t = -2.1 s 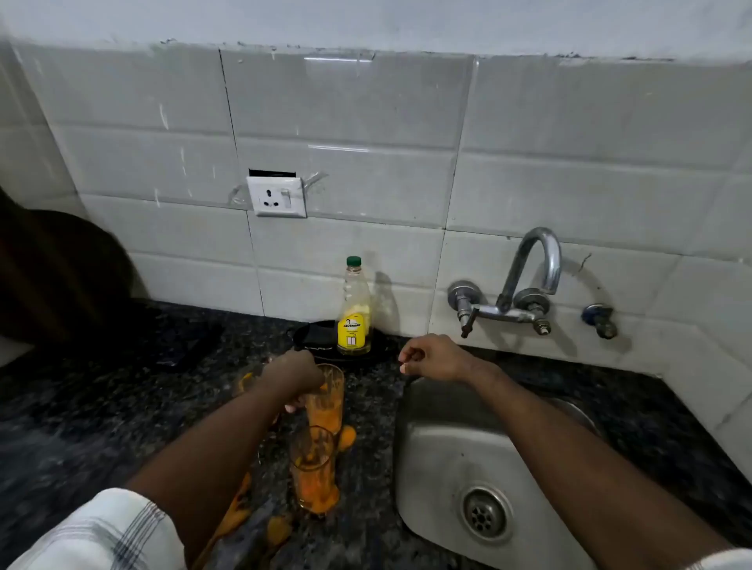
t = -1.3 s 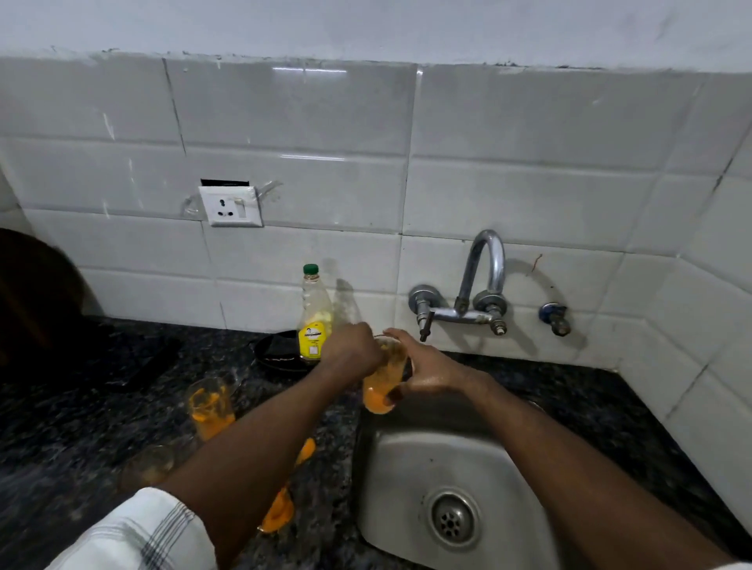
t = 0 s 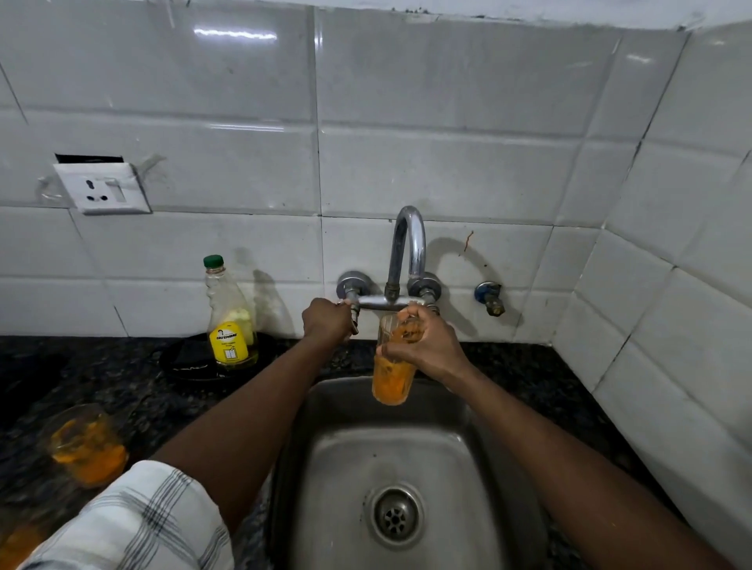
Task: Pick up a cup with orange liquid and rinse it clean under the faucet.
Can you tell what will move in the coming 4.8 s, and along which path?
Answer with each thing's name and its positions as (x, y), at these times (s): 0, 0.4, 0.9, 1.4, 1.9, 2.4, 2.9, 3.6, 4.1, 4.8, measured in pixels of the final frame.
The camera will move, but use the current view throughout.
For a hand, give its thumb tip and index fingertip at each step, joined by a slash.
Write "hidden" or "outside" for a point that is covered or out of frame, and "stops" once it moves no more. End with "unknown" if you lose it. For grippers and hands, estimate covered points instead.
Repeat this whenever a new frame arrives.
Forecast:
tall clear glass cup: (395, 362) (396, 371) (388, 372) (377, 358) (380, 362) (380, 358) (385, 352) (384, 349) stops
left hand: (348, 299)/(349, 322) (384, 353)/(414, 387) (376, 345)/(396, 371) (354, 342)/(366, 350) (355, 343)/(362, 359) (359, 328)/(364, 348) (357, 327)/(365, 341) (360, 323)/(369, 333) (357, 334)/(371, 348) (354, 330)/(368, 346)
right hand: (380, 349)/(396, 318) (379, 353)/(399, 325) (395, 350)/(390, 348) (401, 380)/(371, 366) (407, 385)/(368, 376) (409, 390)/(364, 371) (411, 380)/(370, 361) (411, 378)/(375, 356) (411, 366)/(383, 362) (407, 362)/(378, 359)

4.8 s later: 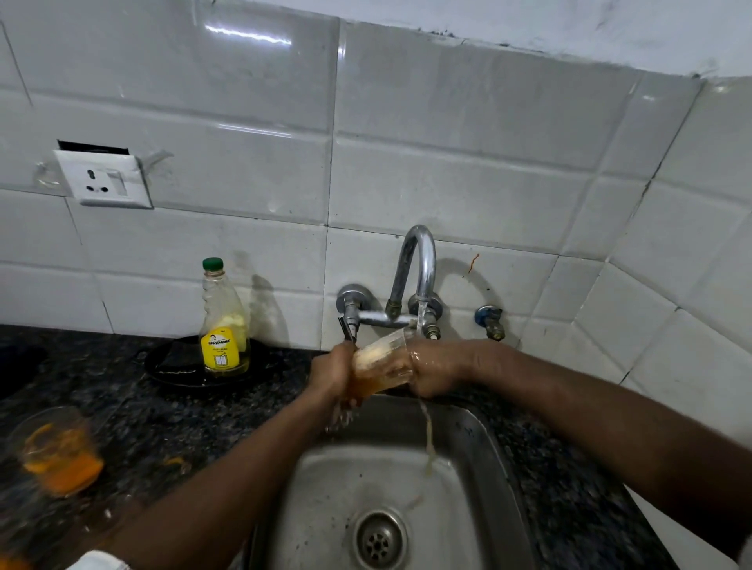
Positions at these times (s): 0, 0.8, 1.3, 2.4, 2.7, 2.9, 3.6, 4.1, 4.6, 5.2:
left hand: (353, 347)/(366, 365) (351, 337)/(362, 351) (354, 335)/(364, 348) (357, 339)/(364, 357) (349, 340)/(361, 356) (357, 328)/(361, 346) (363, 333)/(372, 347) (364, 350)/(376, 376) (366, 339)/(376, 356) (361, 345)/(372, 361)
right hand: (406, 386)/(377, 380) (410, 383)/(384, 388) (415, 380)/(382, 371) (409, 379)/(364, 381) (412, 380)/(376, 379) (419, 380)/(386, 375) (430, 370)/(412, 379) (424, 374)/(406, 378) (418, 375)/(394, 378) (424, 393)/(399, 385)

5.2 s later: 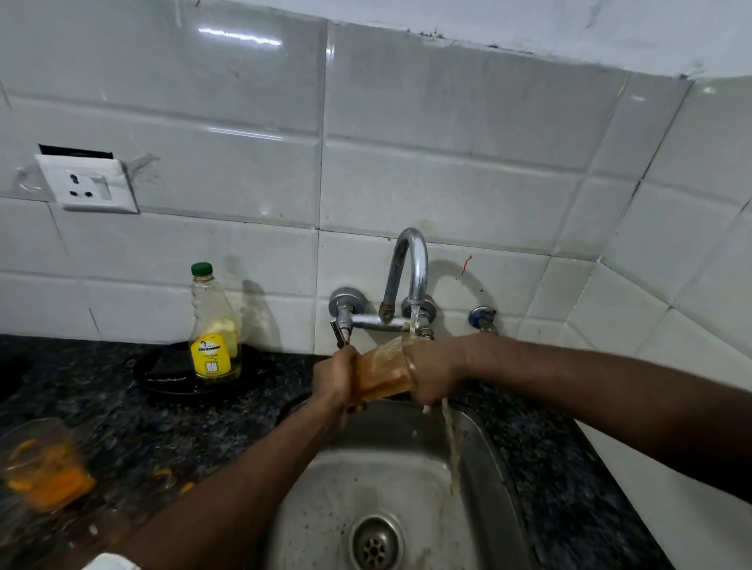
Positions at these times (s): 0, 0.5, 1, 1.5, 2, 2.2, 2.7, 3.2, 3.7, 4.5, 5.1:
left hand: (353, 350)/(365, 366) (349, 360)/(362, 371) (362, 359)/(378, 378) (358, 349)/(365, 368) (354, 338)/(360, 350) (352, 339)/(357, 361) (356, 337)/(357, 351) (356, 336)/(360, 355) (353, 347)/(365, 369) (347, 337)/(354, 355) (340, 331)/(347, 354)
right hand: (417, 398)/(393, 390) (412, 388)/(386, 379) (389, 325)/(391, 354) (400, 329)/(396, 356) (403, 318)/(393, 344) (408, 322)/(395, 348) (408, 318)/(394, 347) (397, 320)/(391, 348) (392, 317)/(392, 349) (400, 316)/(393, 345) (396, 318)/(387, 344)

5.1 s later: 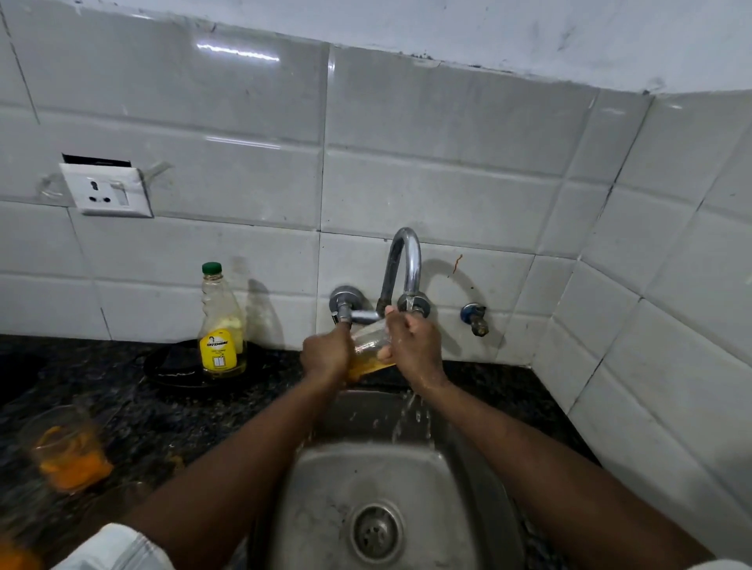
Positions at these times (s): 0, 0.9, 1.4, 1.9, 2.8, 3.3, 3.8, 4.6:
tall clear glass cup: (370, 350) (374, 351) (370, 345) (373, 354) (389, 349) (387, 348) (390, 348) (395, 349)
left hand: (342, 323)/(348, 344) (342, 322)/(346, 337) (339, 316)/(348, 330) (351, 316)/(355, 342) (377, 307)/(371, 322) (388, 321)/(383, 334) (373, 310)/(374, 336) (383, 307)/(382, 329)
right hand: (393, 308)/(385, 332) (394, 311)/(389, 331) (391, 306)/(383, 329) (382, 383)/(373, 315) (395, 373)/(384, 325) (387, 384)/(381, 340) (384, 365)/(384, 320) (387, 368)/(385, 320)

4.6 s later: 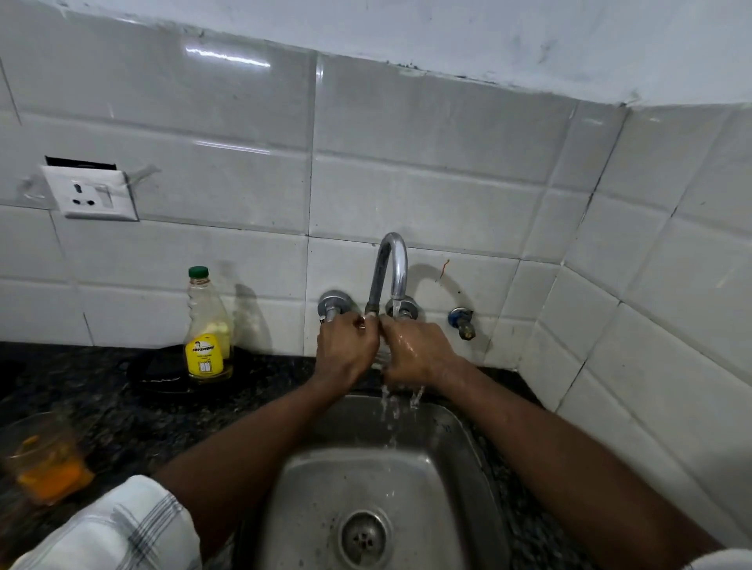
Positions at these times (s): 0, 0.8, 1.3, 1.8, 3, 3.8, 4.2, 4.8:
tall clear glass cup: (382, 353) (389, 347) (377, 337) (382, 335) (380, 344) (384, 344) (386, 348) (390, 354)
left hand: (370, 311)/(369, 332) (368, 343)/(396, 349) (351, 308)/(353, 319) (380, 307)/(375, 306) (367, 305)/(369, 326) (370, 304)/(370, 331) (379, 308)/(377, 330) (387, 312)/(384, 329)
right hand: (374, 371)/(372, 324) (368, 331)/(383, 320) (386, 304)/(396, 311) (385, 363)/(382, 328) (381, 361)/(381, 326) (386, 358)/(381, 314) (382, 368)/(385, 325) (384, 377)/(387, 334)

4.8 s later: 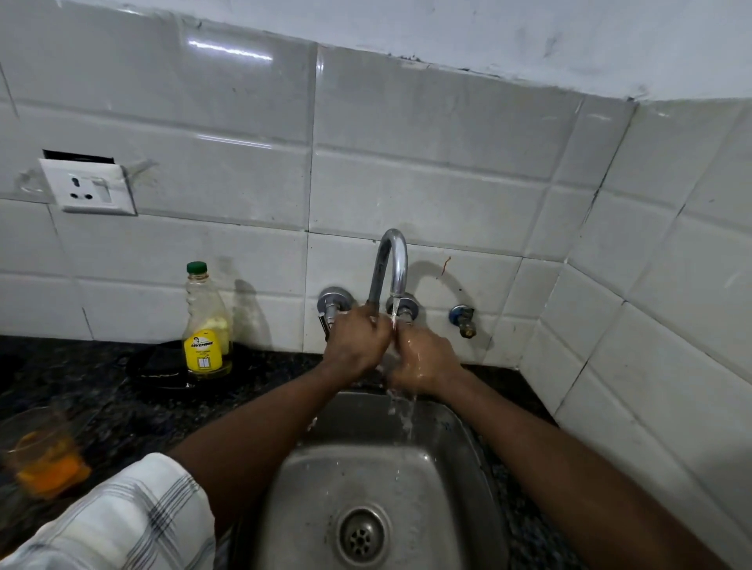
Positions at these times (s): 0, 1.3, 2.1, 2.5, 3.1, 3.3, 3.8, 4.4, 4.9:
tall clear glass cup: (389, 353) (368, 359) (354, 364) (355, 362) (353, 356) (357, 361) (372, 358) (398, 384) (373, 363)
left hand: (386, 310)/(384, 327) (347, 331)/(351, 348) (329, 341)/(332, 359) (329, 341)/(335, 350) (337, 346)/(344, 356) (340, 346)/(354, 360) (348, 350)/(361, 380) (395, 327)/(384, 330) (357, 320)/(353, 329)
right hand: (383, 376)/(387, 333) (384, 393)/(342, 369) (372, 400)/(334, 373) (378, 383)/(351, 377) (352, 331)/(353, 355) (354, 340)/(361, 361) (354, 346)/(371, 358) (401, 354)/(383, 373) (394, 343)/(386, 349)

